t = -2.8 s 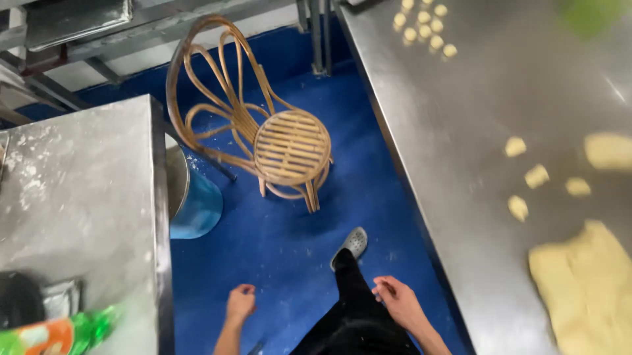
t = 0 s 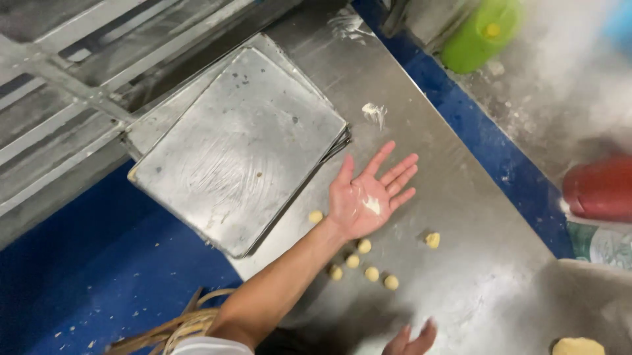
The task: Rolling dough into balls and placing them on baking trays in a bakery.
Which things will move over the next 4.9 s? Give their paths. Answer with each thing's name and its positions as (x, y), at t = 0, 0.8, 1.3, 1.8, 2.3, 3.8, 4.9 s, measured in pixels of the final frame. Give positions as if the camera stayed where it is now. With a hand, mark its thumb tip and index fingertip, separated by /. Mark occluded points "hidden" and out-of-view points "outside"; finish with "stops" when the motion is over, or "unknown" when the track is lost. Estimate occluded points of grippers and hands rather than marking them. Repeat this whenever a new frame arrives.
small dough ball: hidden (334, 198) (334, 198) (334, 198) (334, 198) (334, 198) (320, 126)
left hand: (348, 152)/(395, 141) (311, 286)/(361, 262) (262, 251)/(271, 250) (214, 244)/(227, 241) (229, 257)/(262, 251) outside (270, 132)/(276, 129)

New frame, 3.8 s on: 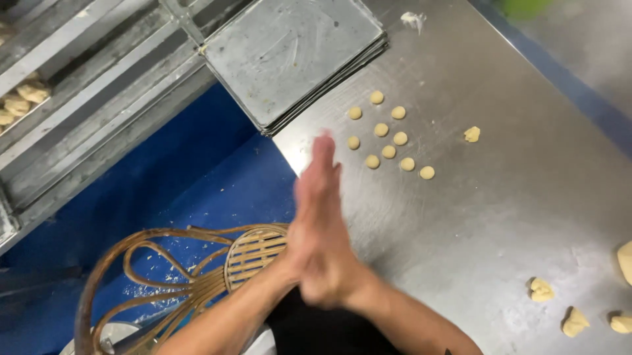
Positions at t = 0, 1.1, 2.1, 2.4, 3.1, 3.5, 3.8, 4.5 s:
small dough ball: (376, 97) (363, 26) (361, 22) stops
small dough ball: (354, 112) (354, 112) (354, 112) (354, 112) (333, 3) stops
small dough ball: (398, 112) hidden hidden hidden hidden outside stops
small dough ball: (400, 138) hidden hidden (400, 114) outside outside outside outside
left hand: (301, 190)/(303, 137) (319, 29)/(324, 26) (389, 116)/(402, 112) (357, 27)/(361, 26) outside outside outside (376, 122)/(392, 113)
right hand: (301, 252)/(313, 168) (354, 15)/(361, 7) (391, 129)/(404, 126) (393, 111)/(403, 111) outside outside (339, 5)/outside (417, 161)/(437, 157)

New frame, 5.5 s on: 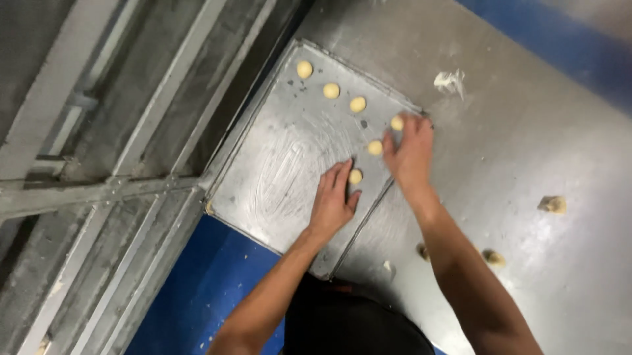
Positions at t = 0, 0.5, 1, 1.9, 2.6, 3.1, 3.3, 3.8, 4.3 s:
small dough ball: (475, 255) (475, 255) (475, 255) (475, 255) (475, 255) (475, 255) (480, 256) (339, 225) (331, 221)
small dough ball: (473, 270) (473, 270) (473, 270) (473, 270) (473, 270) (473, 270) (430, 264) (316, 248) (317, 249)
small dough ball: (493, 257) (493, 257) (496, 259) (502, 262) (336, 136) stops
left hand: (360, 196)/(352, 162) (361, 188)/(355, 160) (361, 190)/(360, 176) (430, 264)/(440, 256) (318, 126)/(321, 105) (438, 268)/(453, 253) (454, 283)/(470, 272) (321, 254)/(314, 232) (323, 253)/(314, 235)
right hand: (382, 137)/(395, 118) (381, 132)/(392, 115) (375, 157)/(380, 145) (502, 266)/(507, 258) (334, 145)/(337, 119) (477, 266)/(480, 239) (477, 261)/(480, 244) (340, 236)/(340, 218) (329, 228)/(329, 213)

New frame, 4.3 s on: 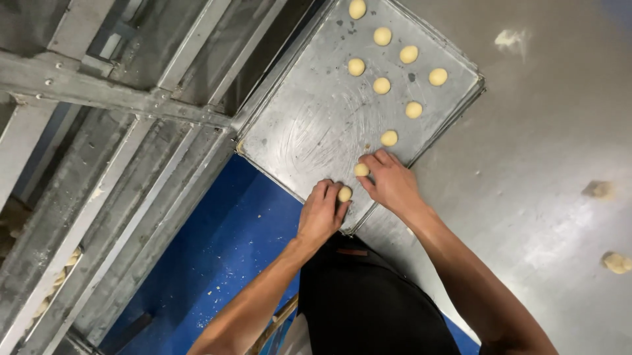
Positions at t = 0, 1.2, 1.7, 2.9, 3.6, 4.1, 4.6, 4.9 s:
small dough ball: (389, 138) (389, 138) (389, 138) (262, 138) stops
small dough ball: (361, 170) (325, 43) (325, 45) (315, 49) (315, 49) (325, 51) (330, 54) (330, 54)
small dough ball: (345, 194) (296, 66) (300, 74) (292, 81) (296, 83) (301, 82) (301, 82) (307, 81)
small dough ball: (414, 109) hidden hidden (315, 108) (280, 113) (280, 114) (285, 108) hidden
left hand: (348, 202)/(341, 183) (309, 79)/(298, 67) (310, 85)/(295, 70) (261, 138)/(255, 129) (287, 124)/(275, 107) (263, 142)/(253, 129) (289, 112)/(283, 100) (314, 93)/(304, 66)
right hand: (359, 177)/(360, 162) (324, 59)/(325, 35) (325, 58)/(326, 36) (312, 117)/(313, 97) (294, 92)/(293, 73) (322, 56)/(324, 37) (367, 108)/(373, 95) (416, 183)/(419, 175)

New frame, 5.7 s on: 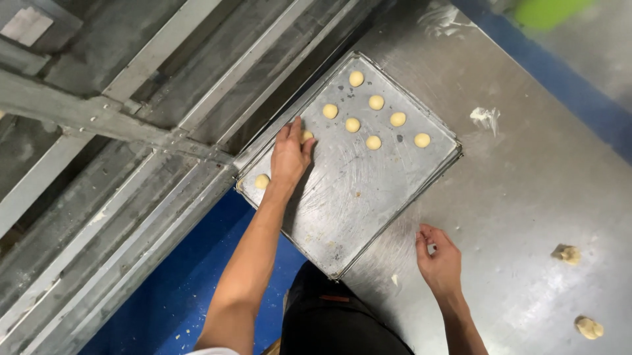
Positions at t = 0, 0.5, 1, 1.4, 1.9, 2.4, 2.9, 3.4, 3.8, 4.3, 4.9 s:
small dough ball: (307, 136) (304, 121) (306, 130) (312, 132) (314, 137) stops
lumpy dough piece: (567, 254) (567, 254) (567, 254) (567, 254) (567, 254) (581, 261) (462, 306) (456, 287) (451, 272) hidden hidden
lumpy dough piece: (589, 327) (589, 327) (589, 327) (589, 327) (589, 327) (527, 347) outside outside outside hidden hidden
left hand: (311, 139)/(304, 125) (296, 121)/(304, 117) (309, 130)/(307, 119) (317, 140)/(315, 126) (347, 149)/(335, 120) (580, 280)/(602, 269) (480, 317)/(481, 302) (474, 286)/(471, 269) (470, 287)/(476, 272) (484, 261)/(486, 245) (498, 275)/(504, 259)
right hand: (420, 235)/(422, 226) (425, 239)/(427, 230) (420, 241)/(422, 232) (420, 241)/(422, 233) (537, 275)/(547, 272) (525, 342)/(536, 345) outside (556, 330)/(561, 325) (559, 345)/(561, 338) (561, 302)/(565, 298) (529, 298)/(528, 289)

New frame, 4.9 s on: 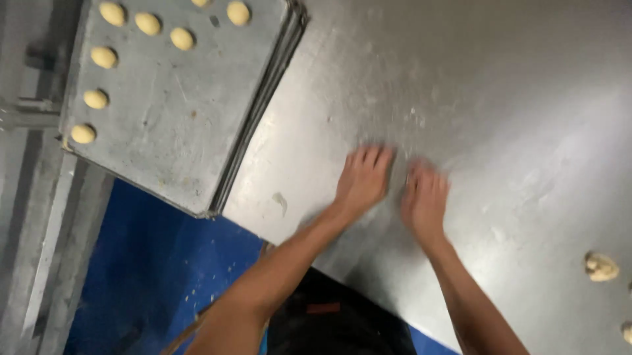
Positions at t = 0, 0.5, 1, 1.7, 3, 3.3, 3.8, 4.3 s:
lumpy dough piece: hidden hidden hidden hidden hidden (258, 159) (124, 77) (141, 60)
lumpy dough piece: hidden hidden hidden hidden (422, 178) (284, 96) (223, 56) (223, 56)
left hand: (380, 161)/(385, 140) (350, 160)/(359, 136) (336, 143)/(343, 124) (365, 146)/(373, 120) (326, 158)/(324, 143) (259, 164)/(255, 151) (128, 85)/(115, 69) (204, 95)/(165, 65)
right hand: (421, 177)/(421, 167) (417, 199)/(416, 189) (431, 191)/(429, 183) (395, 176)/(400, 155) (404, 178)/(412, 166) (264, 104)/(264, 81) (204, 83)/(196, 46) (439, 215)/(457, 205)

